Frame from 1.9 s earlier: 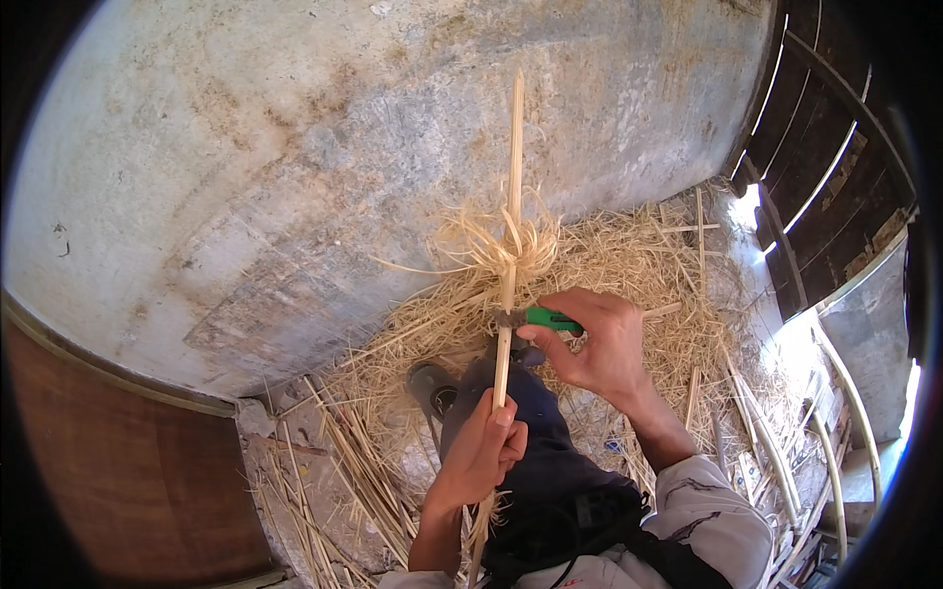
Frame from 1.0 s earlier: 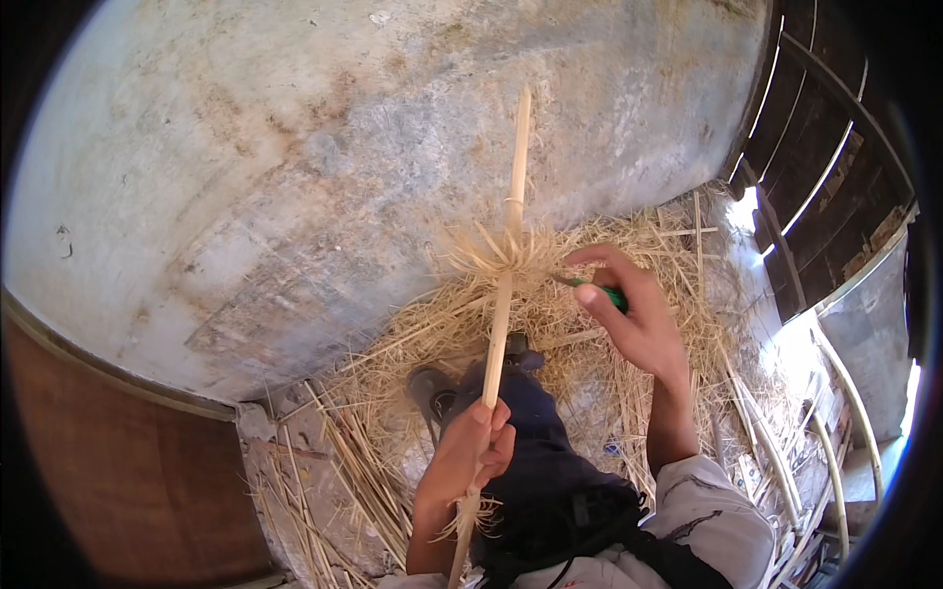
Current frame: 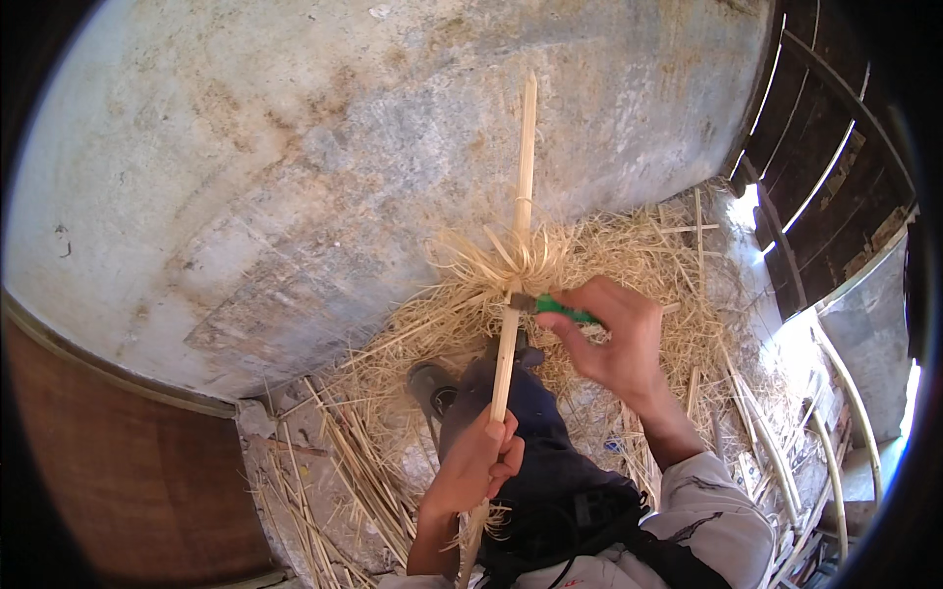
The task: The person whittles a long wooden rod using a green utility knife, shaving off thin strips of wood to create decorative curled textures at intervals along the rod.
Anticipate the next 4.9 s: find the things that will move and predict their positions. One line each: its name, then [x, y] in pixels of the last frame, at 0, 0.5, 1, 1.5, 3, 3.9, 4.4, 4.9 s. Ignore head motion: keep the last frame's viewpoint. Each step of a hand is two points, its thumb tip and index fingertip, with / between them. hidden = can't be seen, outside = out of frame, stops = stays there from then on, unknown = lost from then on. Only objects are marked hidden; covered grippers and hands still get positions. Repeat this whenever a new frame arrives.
green utility knife: [561, 309] [551, 333] [541, 319] [558, 288] [536, 335] [536, 347] [575, 293] [536, 373]
right hand: [540, 324]/[552, 305] [538, 346]/[548, 324] [531, 331]/[541, 311] [541, 295]/[552, 278] [531, 351]/[544, 333] [530, 363]/[545, 348] [548, 311]/[562, 300] [533, 387]/[548, 367]

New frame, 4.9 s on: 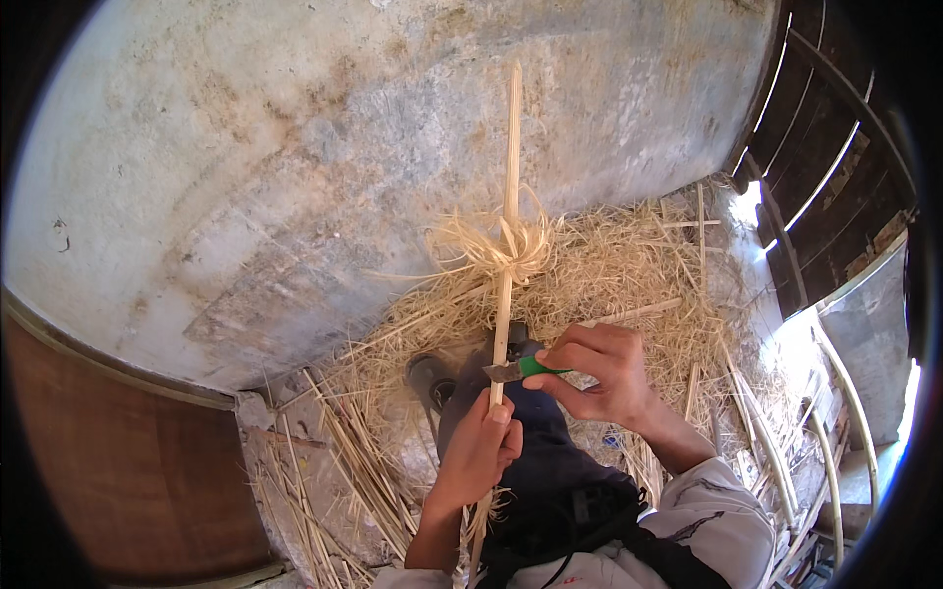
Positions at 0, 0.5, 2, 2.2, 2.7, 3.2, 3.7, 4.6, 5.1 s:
long wooden rod with curled shavings: [504, 300] [504, 301] [524, 326] [496, 303] [495, 306] [507, 305] [518, 310] [516, 310] [472, 288]
green utility knife: [536, 367] [538, 348] [614, 254] [560, 348] [531, 345] [536, 363] [573, 290] [566, 289] [581, 323]
left hand: [501, 402]/[508, 420] [504, 404]/[512, 418] [505, 433]/[513, 437] [495, 408]/[499, 424] [508, 413]/[501, 421] [511, 409]/[503, 415] [517, 420]/[507, 422] [502, 410]/[504, 426] [433, 390]/[480, 401]
right hand: [533, 381]/[549, 362] [531, 364]/[548, 350] [590, 257]/[603, 257] [540, 354]/[560, 336] [527, 348]/[544, 334] [531, 374]/[547, 354] [545, 303]/[565, 293] [545, 294]/[559, 284] [539, 327]/[530, 309]

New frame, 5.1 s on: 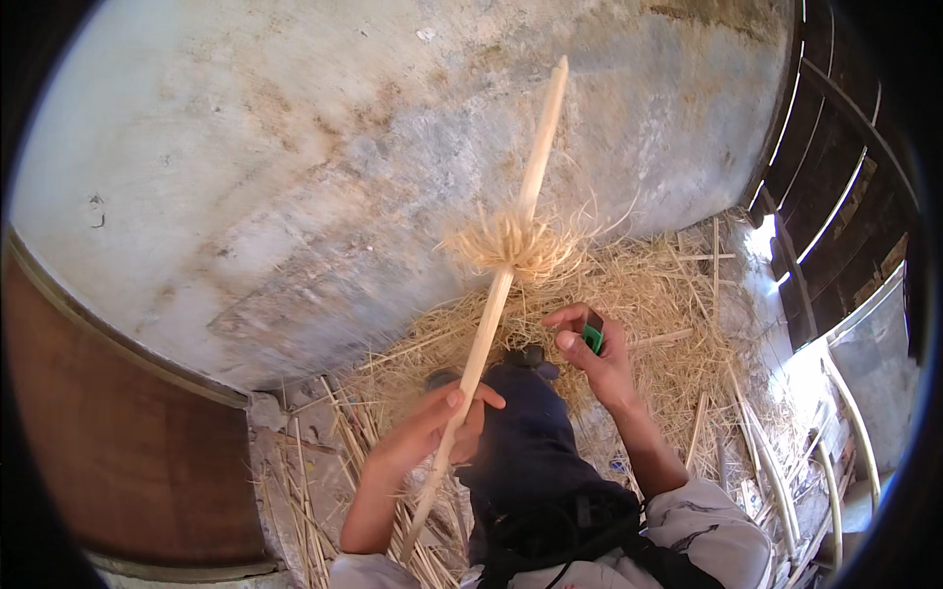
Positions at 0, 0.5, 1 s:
long wooden rod with curled shavings: [497, 299] [562, 250] [589, 251]
green utility knife: [592, 336] [603, 254] [629, 266]
left hand: [456, 386]/[496, 403] [428, 322]/[457, 308] [467, 397]/[466, 378]
right hand: [554, 337]/[547, 322] [568, 242]/[557, 238] [590, 253]/[583, 248]

